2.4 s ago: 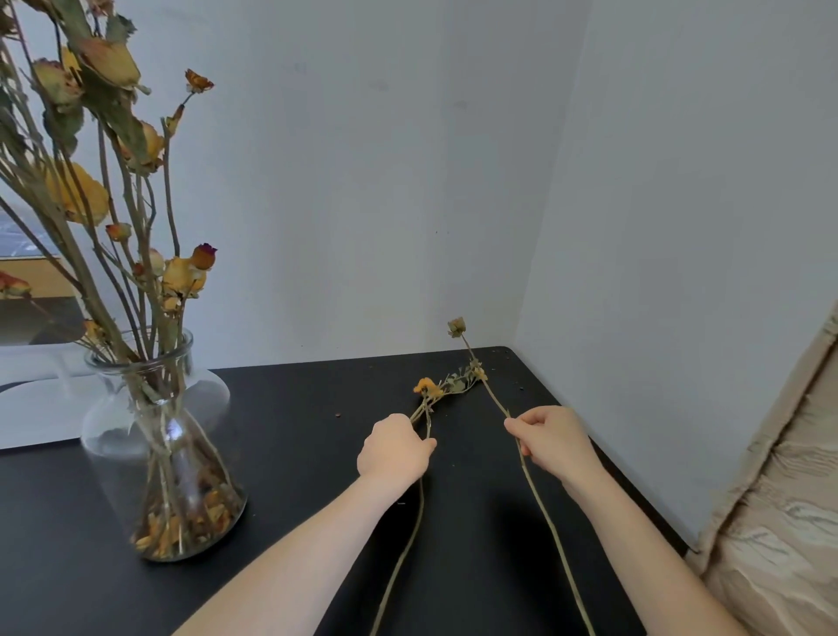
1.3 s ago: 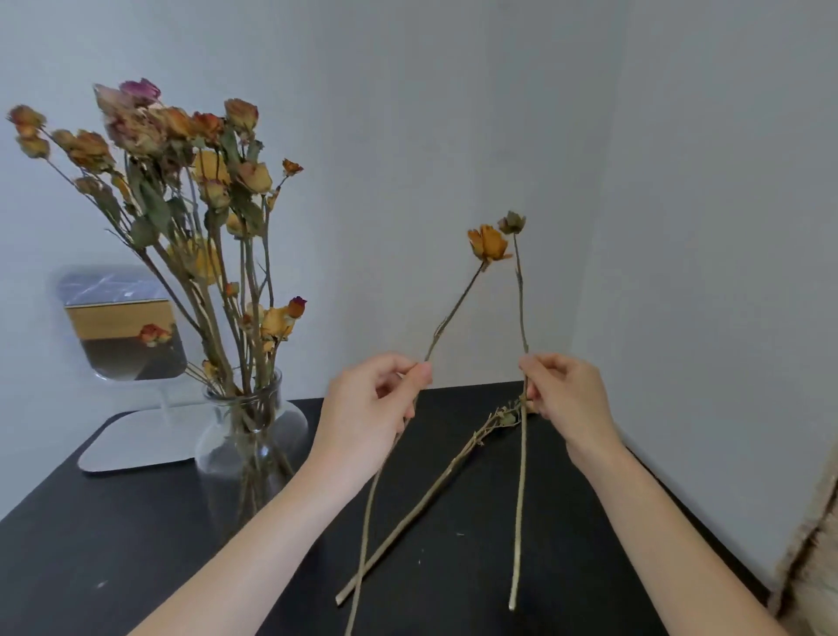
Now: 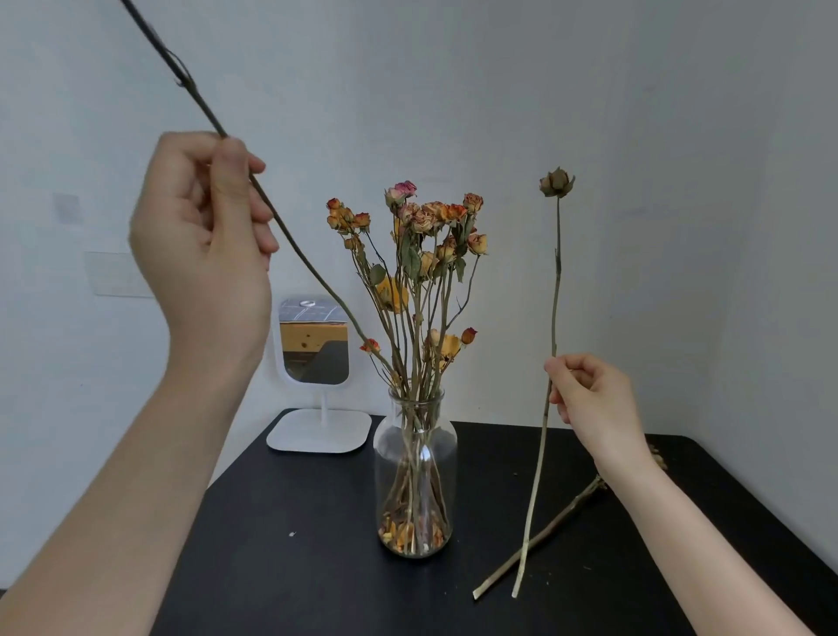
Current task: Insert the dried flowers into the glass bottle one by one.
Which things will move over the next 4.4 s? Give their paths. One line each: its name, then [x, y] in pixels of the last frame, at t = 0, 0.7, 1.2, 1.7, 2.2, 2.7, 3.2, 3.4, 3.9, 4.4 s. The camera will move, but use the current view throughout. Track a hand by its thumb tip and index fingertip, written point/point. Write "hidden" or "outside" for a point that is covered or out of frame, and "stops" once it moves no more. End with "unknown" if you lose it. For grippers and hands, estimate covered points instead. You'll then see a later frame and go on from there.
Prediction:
dried yellow rose: [229, 142] [314, 171] [364, 197] [370, 227] [402, 308] [389, 339] [443, 331] stops
dried pale beige rose: [550, 380] [546, 379] [538, 378] [531, 384] [529, 393] [526, 396] [560, 298] [586, 273] [595, 243] [497, 246]
left hand: [216, 133]/[250, 165] [310, 165]/[335, 185] [358, 173]/[372, 193] [357, 185]/[377, 195] [409, 300]/[412, 314] [414, 323]/[402, 309] [450, 415]/[407, 389] [450, 414]/[419, 391] [436, 423]/[403, 380] [432, 419]/[400, 381]
right hand: [548, 357]/[543, 364] [543, 360]/[538, 365] [535, 359]/[530, 362] [527, 363]/[522, 368] [526, 370]/[522, 375] [522, 372]/[519, 376] [549, 306]/[534, 311] [576, 280]/[558, 288] [578, 255]/[558, 263] [468, 274]/[461, 281]

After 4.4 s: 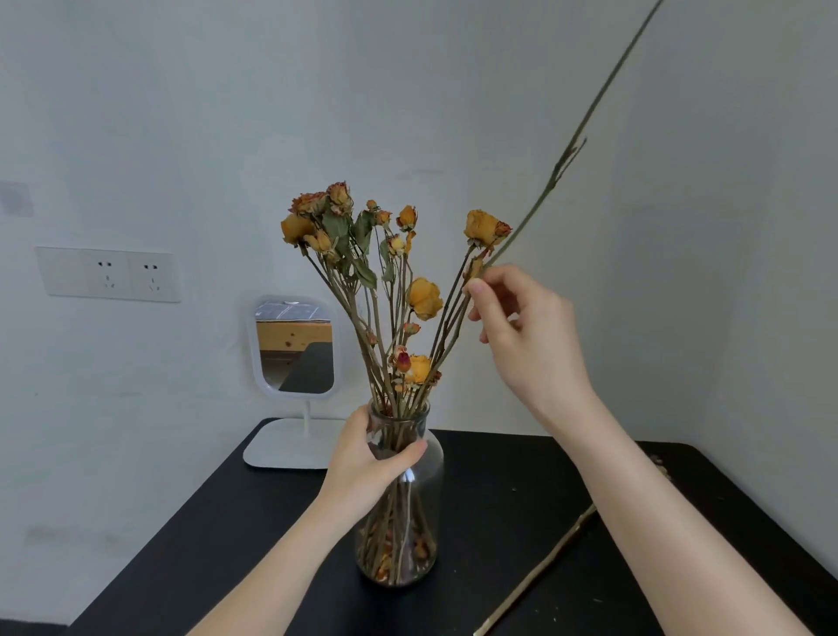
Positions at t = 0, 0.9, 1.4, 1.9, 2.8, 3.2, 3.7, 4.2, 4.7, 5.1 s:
dried pale beige rose: [504, 247] [473, 296] [452, 343] [441, 338] [356, 344] stops
leafy dried flower sprig: [579, 523] [579, 523] [579, 523] [579, 523] [575, 543] [563, 492] [624, 305] [640, 249] [550, 232] [502, 213]
left hand: [427, 438]/[390, 394] [427, 441]/[392, 400] [427, 441]/[393, 398] [425, 442]/[393, 395] [407, 444]/[391, 402] [405, 446]/[389, 404] [421, 434]/[378, 398] [422, 453]/[402, 405] stops
right hand: [472, 279]/[463, 286] [439, 295]/[449, 304] [448, 329]/[438, 346] [442, 309]/[440, 312] [557, 540]/[564, 557] [550, 485]/[549, 499] [554, 360]/[534, 377] [546, 310]/[520, 328] [477, 314]/[465, 337] [450, 315]/[435, 337]

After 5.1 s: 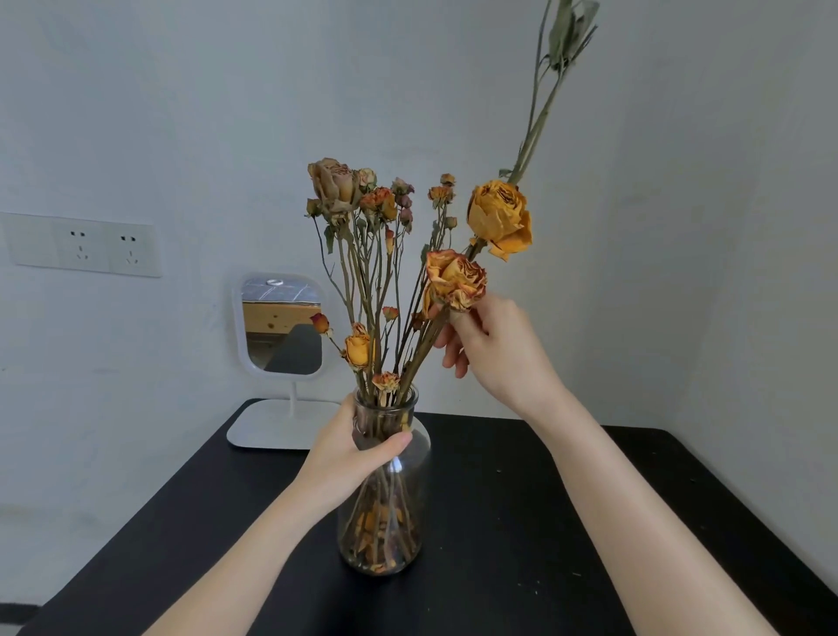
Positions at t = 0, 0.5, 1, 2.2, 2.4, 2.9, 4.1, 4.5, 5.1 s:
leafy dried flower sprig: [511, 190] [480, 176] [513, 186] [471, 174] [478, 184] [471, 187] [428, 268] [408, 321] [409, 343]
left hand: [412, 432]/[389, 388] [412, 431]/[388, 385] [415, 422]/[376, 373] [397, 423]/[377, 380] [398, 421]/[377, 380] [397, 419]/[377, 375] [397, 423]/[381, 384] [398, 424]/[381, 382] [414, 429]/[384, 389]
right hand: [448, 296]/[431, 318] [424, 307]/[419, 328] [441, 302]/[432, 323] [410, 299]/[414, 312] [409, 314]/[414, 323] [410, 309]/[415, 322] [384, 365]/[385, 360] [383, 375]/[381, 367] [409, 369]/[402, 363]

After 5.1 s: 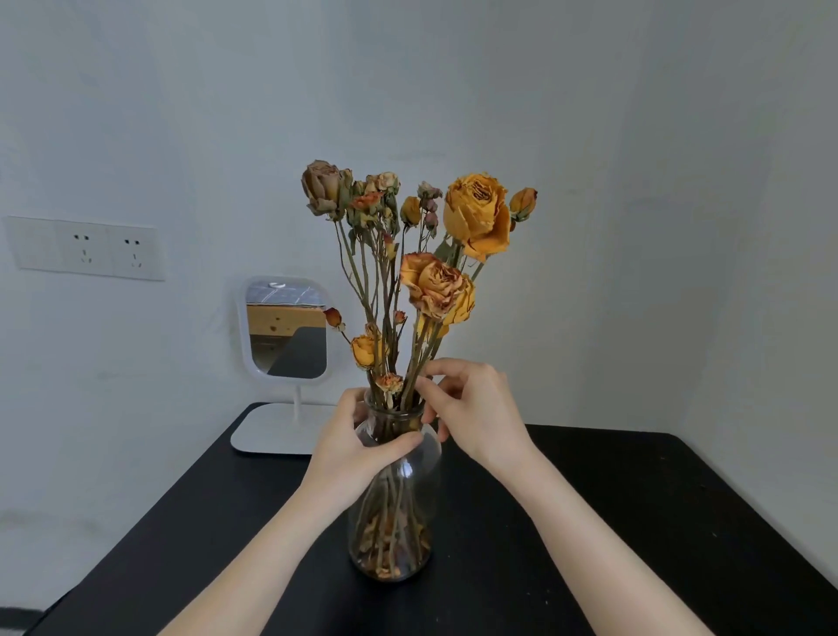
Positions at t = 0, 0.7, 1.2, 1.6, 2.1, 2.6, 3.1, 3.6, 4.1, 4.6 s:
dried yellow rose: [427, 341] [457, 321] [458, 326] [452, 335] [448, 328] [458, 332] stops
dried pale beige rose: [371, 319] [372, 288] [388, 302] [392, 314] [393, 306] [493, 277] stops
leafy dried flower sprig: [418, 348] [425, 315] [427, 320] [425, 325] [423, 323] [433, 319] stops
clear glass bottle: [393, 493] [393, 494] [393, 494] [393, 494] [393, 494] [392, 488] [408, 475] [467, 390] [472, 395] [473, 388]
bunch of dried flowers: [397, 319] [402, 288] [408, 295] stops
left hand: [422, 435]/[391, 394] [392, 368]/[403, 364] [404, 382]/[401, 360] [400, 393]/[408, 381] [390, 387]/[401, 382] [386, 500]/[379, 425] [429, 531]/[397, 442] [488, 423]/[443, 373] [493, 424]/[447, 382] [495, 414]/[442, 373]
right hand: [417, 375]/[409, 368] [400, 373]/[400, 354] [395, 377]/[393, 361] [392, 397]/[391, 380] [396, 387]/[391, 378] [399, 446]/[398, 405] [395, 432]/[402, 398] [455, 348]/[464, 327] [461, 363]/[468, 347] [463, 360]/[482, 344]

